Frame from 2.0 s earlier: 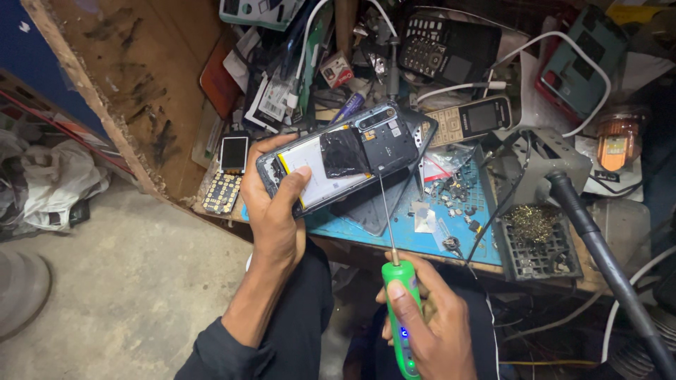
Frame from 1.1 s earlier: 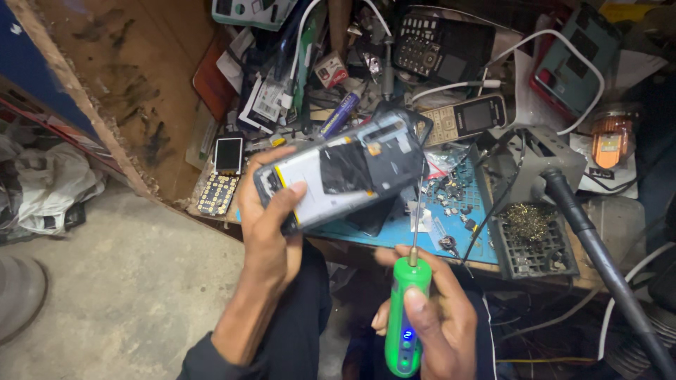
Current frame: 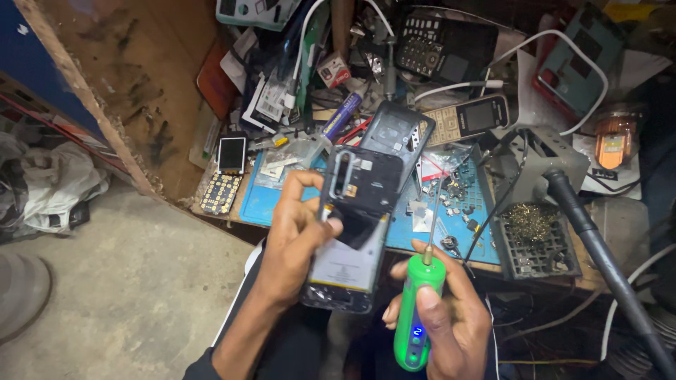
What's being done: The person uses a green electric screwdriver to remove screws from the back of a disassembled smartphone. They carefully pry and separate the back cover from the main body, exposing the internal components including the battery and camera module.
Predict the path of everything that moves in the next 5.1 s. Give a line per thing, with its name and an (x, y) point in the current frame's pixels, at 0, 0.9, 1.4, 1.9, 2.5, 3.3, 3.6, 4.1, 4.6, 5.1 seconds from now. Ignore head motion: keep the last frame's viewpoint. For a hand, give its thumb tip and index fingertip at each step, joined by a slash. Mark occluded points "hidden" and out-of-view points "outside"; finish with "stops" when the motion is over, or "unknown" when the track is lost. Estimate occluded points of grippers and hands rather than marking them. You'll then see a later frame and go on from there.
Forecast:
green electric screwdriver: (423, 290) (394, 295) (392, 292) (394, 291) (394, 290) (390, 290) (386, 291) stops
left hand: (339, 222)/(329, 187) (344, 217)/(328, 186) (345, 213)/(327, 177) (343, 215)/(324, 158) (343, 213)/(320, 153) stops
right hand: (429, 291)/(422, 245) (399, 284)/(395, 254) (394, 283)/(392, 249) (395, 282)/(394, 250) (394, 280)/(393, 250) (388, 280)/(388, 249) (386, 281)/(383, 250) stops

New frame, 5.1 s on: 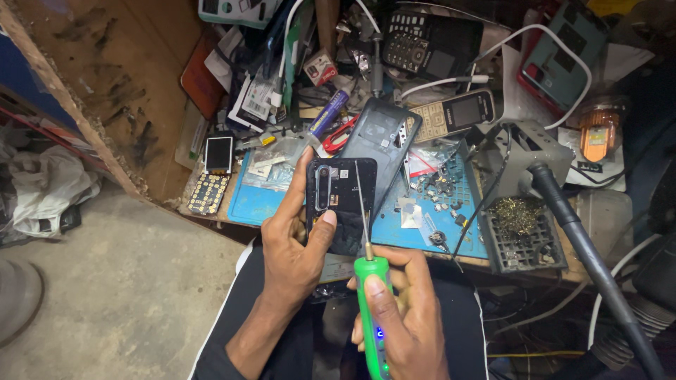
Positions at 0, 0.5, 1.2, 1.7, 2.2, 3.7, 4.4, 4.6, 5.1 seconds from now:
green electric screwdriver: (374, 290) (381, 288) (375, 292) (369, 295) (366, 296) (362, 298) (364, 298) (366, 298) (369, 296)
right hand: (372, 280)/(373, 251) (381, 277)/(381, 248) (373, 282)/(373, 247) (368, 286)/(367, 252) (366, 290)/(364, 252) (361, 292)/(358, 254) (363, 292)/(361, 255) (365, 292)/(363, 255) (369, 288)/(367, 253)

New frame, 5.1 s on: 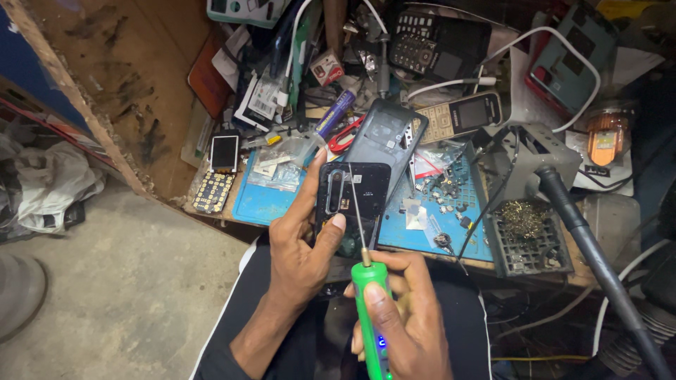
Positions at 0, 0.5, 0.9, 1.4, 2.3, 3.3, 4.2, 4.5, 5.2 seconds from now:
opened black smartphone with exposed battery: (348, 229) (345, 228) (344, 228) (345, 227) (345, 227) (345, 228) (343, 225) (339, 223) (335, 220)
green electric screwdriver: (372, 296) (385, 293) (386, 292) (382, 294) (381, 294) (377, 295) (385, 292) stops
left hand: (340, 216)/(316, 155) (338, 214)/(313, 153) (336, 215)/(310, 153) (339, 213)/(312, 152) (338, 214)/(313, 151) (339, 214)/(314, 152) (335, 211)/(308, 151) (332, 211)/(302, 149) (325, 205)/(294, 145)
right hand: (372, 288)/(371, 253) (386, 282)/(386, 248) (388, 281)/(387, 251) (383, 285)/(384, 251) (382, 286)/(380, 251) (379, 287)/(376, 252) (387, 282)/(387, 249) (387, 282)/(388, 252) (382, 283)/(383, 249)

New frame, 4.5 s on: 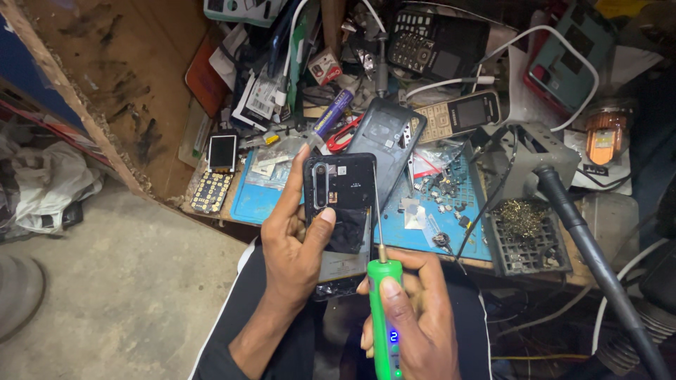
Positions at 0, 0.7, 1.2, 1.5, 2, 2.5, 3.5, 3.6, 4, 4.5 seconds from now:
opened black smartphone with exposed battery: (339, 224) (335, 221) (337, 221) (334, 221) (333, 221) (334, 221) (332, 220) (332, 220) (332, 220) (326, 213)
left hand: (332, 212)/(302, 150) (325, 205)/(294, 146) (325, 205)/(295, 146) (325, 204)/(294, 145) (323, 204)/(292, 147) (324, 204)/(293, 147) (322, 203)/(290, 144) (321, 203)/(290, 146) (322, 204)/(290, 145) (311, 199)/(265, 146)

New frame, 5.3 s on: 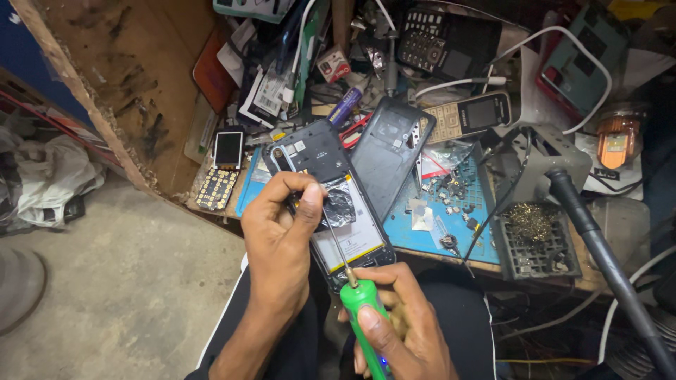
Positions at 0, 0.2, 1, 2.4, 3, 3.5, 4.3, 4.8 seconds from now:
opened black smartphone with exposed battery: (330, 206) (327, 206) (387, 266) (474, 249) (447, 255) (350, 238) (332, 179) (318, 163)
green electric screwdriver: (364, 310) (365, 310) (425, 298) (505, 319) (488, 321) (426, 301) (439, 297) (372, 309)
left hand: (317, 189)/(321, 195) (316, 187)/(319, 196) (376, 259)/(375, 274) (380, 310)/(383, 291) (365, 246)/(356, 227) (330, 212)/(305, 168) (279, 185)/(292, 170) (242, 177)/(270, 151)
right hand: (365, 312)/(357, 277) (374, 314)/(357, 282) (382, 301)/(417, 250) (447, 287)/(523, 292) (433, 293)/(503, 286) (390, 295)/(421, 260) (427, 295)/(440, 253) (358, 314)/(356, 282)

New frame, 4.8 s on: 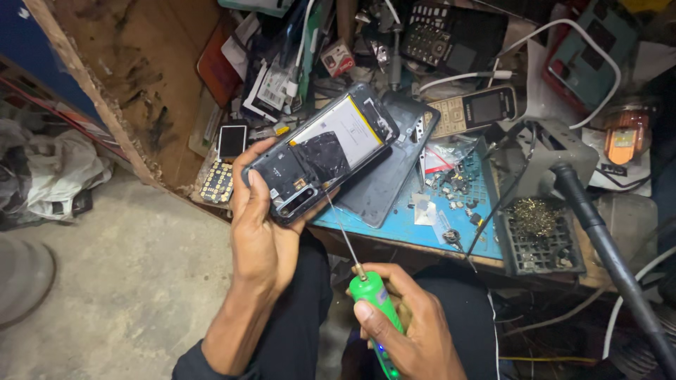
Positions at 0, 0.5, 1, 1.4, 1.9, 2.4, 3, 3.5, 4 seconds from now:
opened black smartphone with exposed battery: (321, 154) (328, 153) (378, 177) (328, 138) (314, 131) (311, 129) (314, 131) (316, 131) (328, 115)
green electric screwdriver: (374, 302) (368, 319) (396, 299) (374, 308) (375, 311) (373, 313) (370, 312) (371, 312) (371, 305)
left hand: (244, 168)/(273, 142) (249, 169)/(280, 141) (326, 202)/(325, 163) (266, 177)/(299, 145) (263, 177)/(285, 137) (263, 176)/(282, 138) (268, 176)/(287, 141) (269, 175)/(285, 135) (279, 155)/(297, 113)
right hand: (360, 307)/(358, 275) (359, 328)/(350, 287) (397, 312)/(394, 251) (369, 315)/(360, 269) (368, 312)/(358, 279) (366, 316)/(359, 281) (360, 317)/(353, 281) (363, 314)/(354, 280) (363, 308)/(355, 272)

